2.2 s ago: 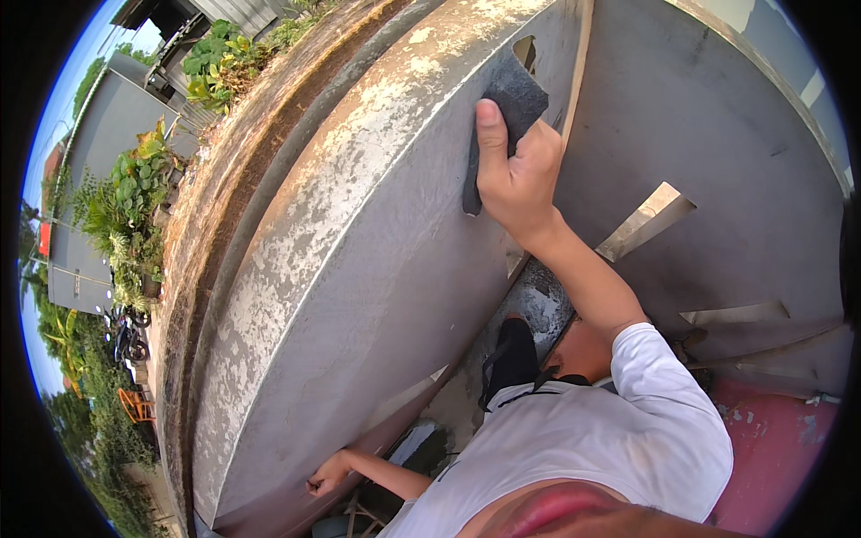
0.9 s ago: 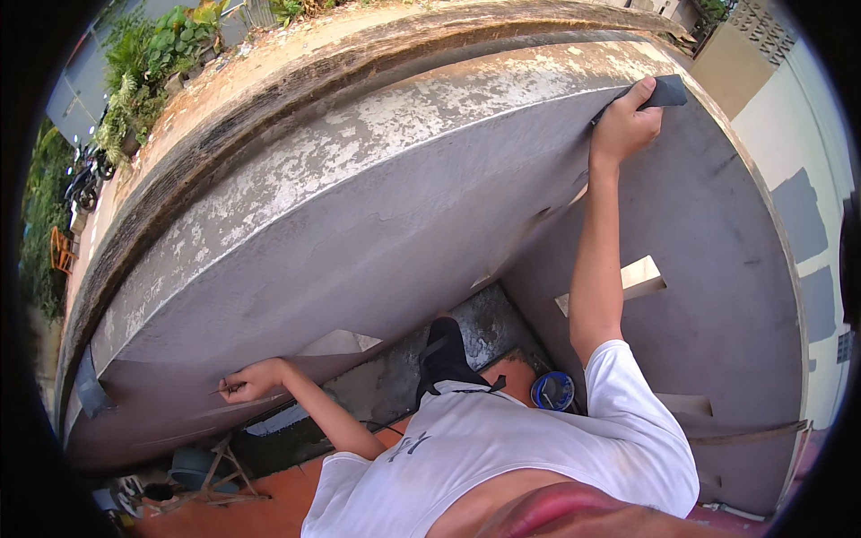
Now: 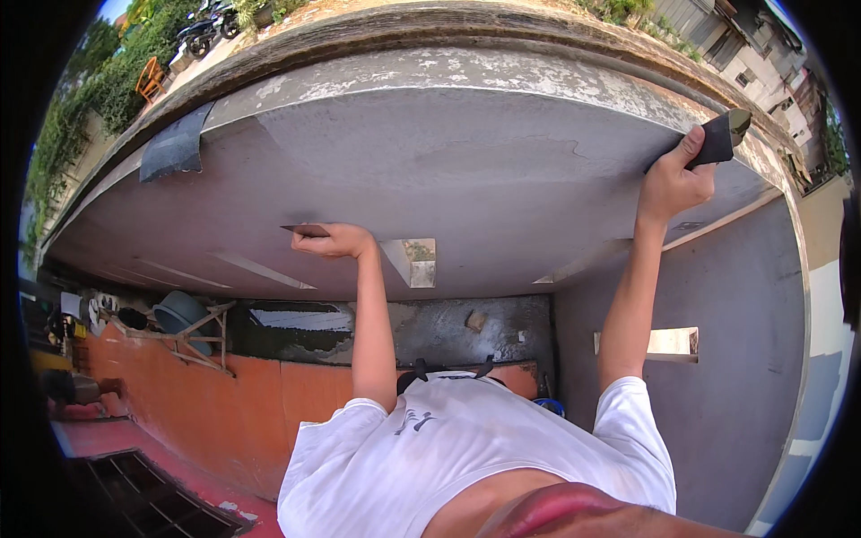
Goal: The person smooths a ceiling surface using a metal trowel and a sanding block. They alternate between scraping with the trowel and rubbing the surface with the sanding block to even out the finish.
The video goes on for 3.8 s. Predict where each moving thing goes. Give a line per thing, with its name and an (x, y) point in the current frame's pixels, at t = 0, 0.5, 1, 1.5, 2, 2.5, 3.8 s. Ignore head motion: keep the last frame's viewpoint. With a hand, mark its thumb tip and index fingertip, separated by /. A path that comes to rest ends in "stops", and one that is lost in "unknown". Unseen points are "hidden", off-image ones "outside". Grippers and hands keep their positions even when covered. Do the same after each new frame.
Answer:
metal putty knife with cream handle: (309, 230) (359, 325) (301, 425) (302, 417) (243, 391) (243, 300) (317, 373)
dark gray sandpaper sheet: (713, 140) (398, 79) (359, 356) (334, 411) (272, 382) (303, 291) (349, 373)
left hand: (304, 222)/(303, 224) (362, 321)/(364, 320) (306, 423)/(309, 421) (313, 418)/(319, 393) (249, 385)/(251, 364) (252, 290)/(275, 253) (326, 374)/(337, 344)
right hand: (694, 124)/(692, 128) (329, 85)/(349, 96) (354, 342)/(356, 345) (351, 396)/(341, 394) (485, 448)/(476, 454) (458, 399)/(453, 398) (371, 407)/(350, 408)

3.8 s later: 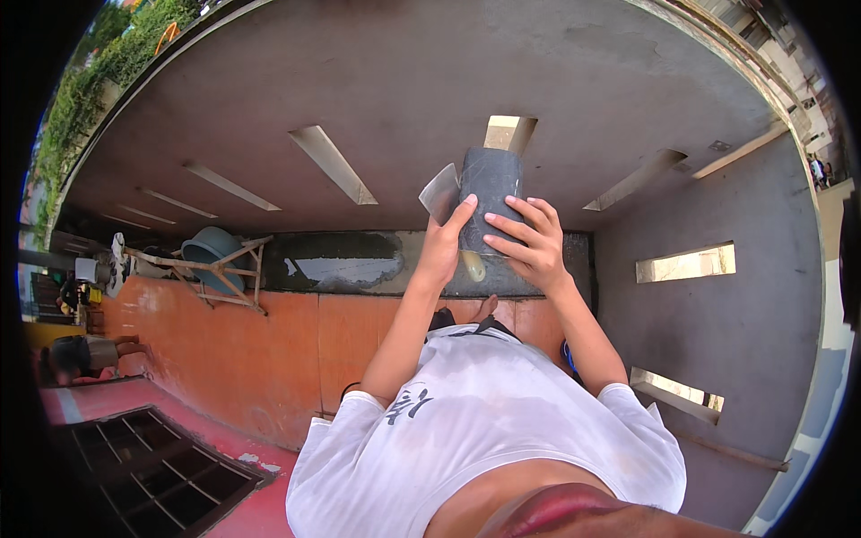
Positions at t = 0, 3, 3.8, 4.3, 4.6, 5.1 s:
metal putty knife with cream handle: (448, 208) (436, 330) (482, 306) (502, 232) (514, 204) (511, 118)
dark gray sandpaper sheet: (490, 199) hidden hidden hidden hidden outside
left hand: (468, 198)/(468, 182) (421, 310)/(435, 303) (493, 325)/(504, 310) (502, 271)/(496, 244) (508, 243)/(497, 211) (514, 166)/(504, 146)

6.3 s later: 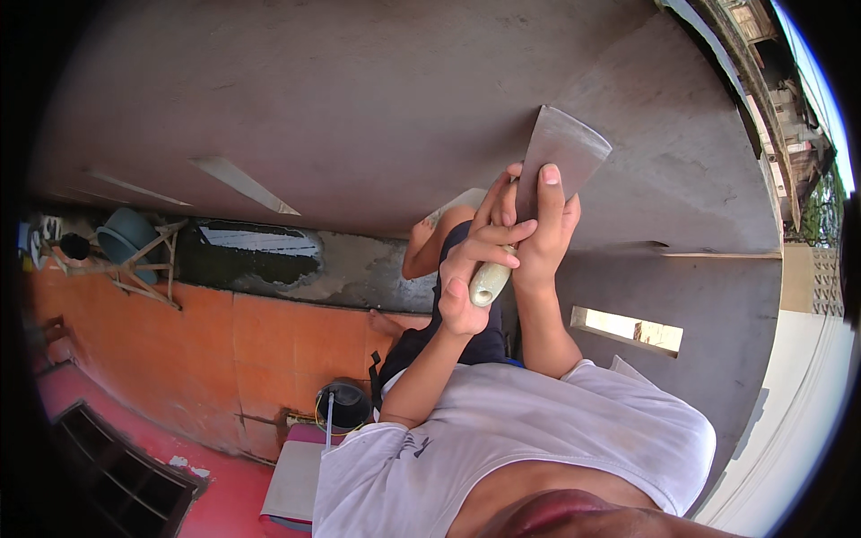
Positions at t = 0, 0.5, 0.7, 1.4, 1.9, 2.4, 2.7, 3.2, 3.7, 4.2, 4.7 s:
metal putty knife with cream handle: (533, 191) (518, 191) (512, 187) (516, 193) (519, 184) (526, 179) (528, 180) (535, 161) (537, 166) (530, 183) (514, 182)
left hand: (443, 286)/(511, 255) (428, 282)/(493, 265) (412, 278)/(479, 259) (417, 283)/(487, 271) (404, 277)/(468, 267) (414, 278)/(479, 266) (412, 279)/(478, 267) (398, 279)/(470, 275) (393, 269)/(478, 264) (384, 272)/(460, 276) (370, 265)/(433, 275)
right hand: (555, 165)/(508, 173) (534, 163)/(486, 172) (532, 164)/(481, 171) (533, 167)/(483, 178) (538, 159)/(486, 170) (542, 161)/(490, 174) (544, 164)/(493, 176) (558, 145)/(497, 160) (556, 152)/(499, 162) (549, 171)/(495, 176) (533, 169)/(480, 173)

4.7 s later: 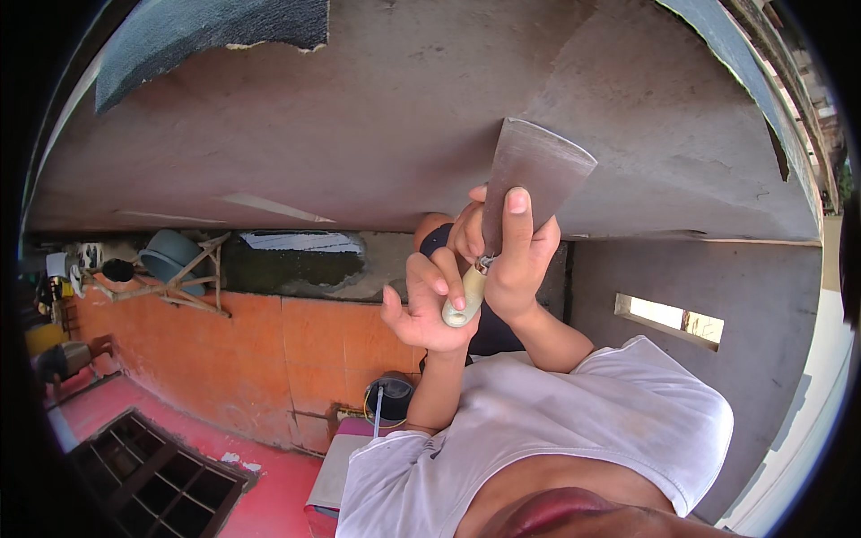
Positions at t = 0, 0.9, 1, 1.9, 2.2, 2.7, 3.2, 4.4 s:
metal putty knife with cream handle: (510, 202) (511, 203) (511, 206) (491, 207) (509, 279) (509, 206) (526, 210) (517, 212)
left hand: (377, 293)/(437, 299) (371, 275)/(427, 294) (373, 279)/(428, 297) (401, 293)/(446, 285) (476, 320)/(488, 290) (465, 334)/(486, 320) (458, 302)/(477, 290) (494, 294)/(494, 268)
right hand: (523, 191)/(471, 197) (524, 187)/(472, 190) (526, 189)/(473, 193) (504, 187)/(459, 198) (511, 251)/(495, 255) (528, 155)/(511, 154) (536, 167)/(517, 170) (525, 185)/(515, 173)

